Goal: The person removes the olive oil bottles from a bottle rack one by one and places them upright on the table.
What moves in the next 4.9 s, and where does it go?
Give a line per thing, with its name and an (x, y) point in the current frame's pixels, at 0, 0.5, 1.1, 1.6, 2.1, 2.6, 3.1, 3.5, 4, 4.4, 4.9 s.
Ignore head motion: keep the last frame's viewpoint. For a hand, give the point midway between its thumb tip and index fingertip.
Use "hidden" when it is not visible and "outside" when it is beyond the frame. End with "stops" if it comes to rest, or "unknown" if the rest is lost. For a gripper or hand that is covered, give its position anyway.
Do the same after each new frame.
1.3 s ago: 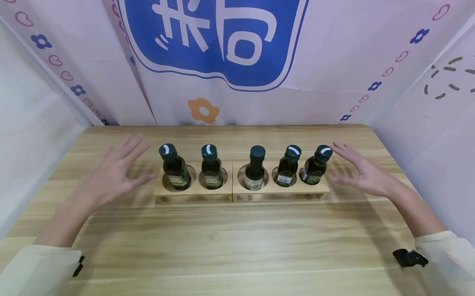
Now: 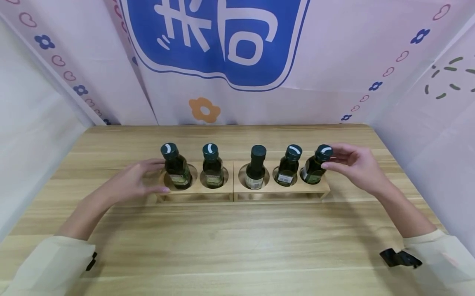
green olive oil bottle with white-marked cap: (315, 166) (315, 166) (316, 166) (316, 166) (318, 164) (320, 162) (323, 159) (324, 157) (323, 151) (323, 145) (321, 137)
right hand: (315, 159) (310, 159) (310, 158) (310, 159) (312, 156) (316, 152) (320, 147) (322, 144) (321, 137) (323, 129) (320, 121)

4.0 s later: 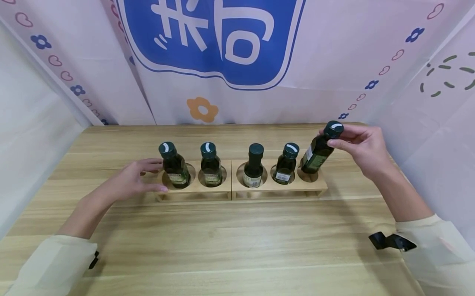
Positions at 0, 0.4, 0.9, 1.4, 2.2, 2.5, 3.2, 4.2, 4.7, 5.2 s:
green olive oil bottle with white-marked cap: (320, 149) (320, 143) (317, 135) (309, 132) (301, 132) stops
right hand: (318, 135) (320, 128) (316, 119) (308, 117) (298, 120) (296, 120) (296, 119) (302, 118) (309, 115) (305, 122)

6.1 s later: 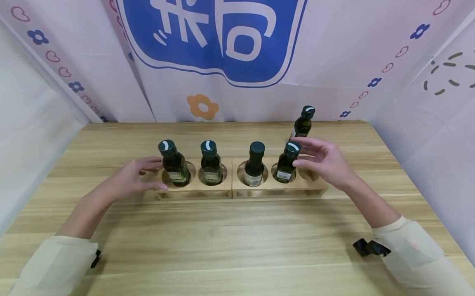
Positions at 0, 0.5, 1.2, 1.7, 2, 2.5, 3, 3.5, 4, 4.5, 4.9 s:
green olive oil bottle with white-marked cap: (286, 164) (287, 164) (287, 163) (287, 163) (286, 163) (288, 163) (289, 161) (289, 160) (291, 158) (292, 154) (289, 150)
right hand: (285, 152) (283, 157) (281, 157) (281, 156) (280, 156) (281, 156) (286, 153) (285, 151) (286, 146) (288, 141) (285, 137)

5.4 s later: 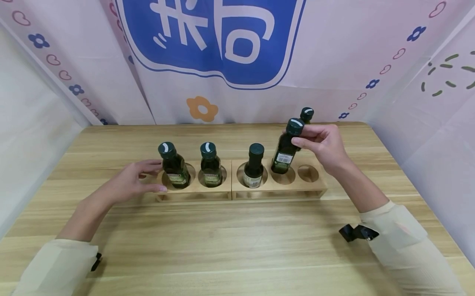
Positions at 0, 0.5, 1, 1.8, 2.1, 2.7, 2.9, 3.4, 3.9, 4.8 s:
green olive oil bottle with white-marked cap: (286, 147) (286, 144) (284, 140) (281, 138) (280, 135) (276, 130) (274, 131) stops
right hand: (283, 134) (282, 130) (280, 126) (277, 125) (277, 123) (271, 119) (270, 119) stops

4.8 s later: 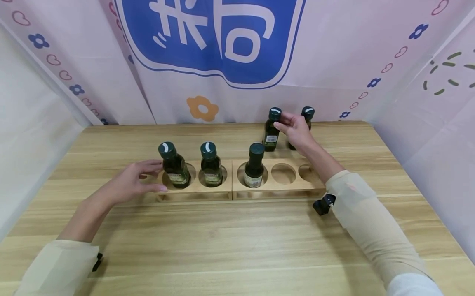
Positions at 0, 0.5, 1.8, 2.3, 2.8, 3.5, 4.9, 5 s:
right hand: (267, 119) (278, 114) (264, 143) (252, 158) (246, 163) stops

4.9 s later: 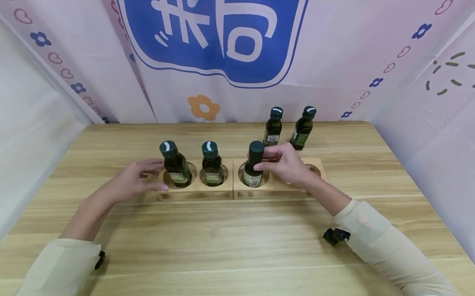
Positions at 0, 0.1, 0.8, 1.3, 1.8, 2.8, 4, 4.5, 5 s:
dark oil bottle with plain green cap and pale label: (254, 164) (254, 164) (255, 161) (257, 157) (258, 149) (253, 141) (248, 133) (245, 134) (243, 135)
right hand: (245, 161) (245, 160) (246, 157) (249, 153) (251, 143) (246, 134) (240, 126) (237, 127) (234, 127)

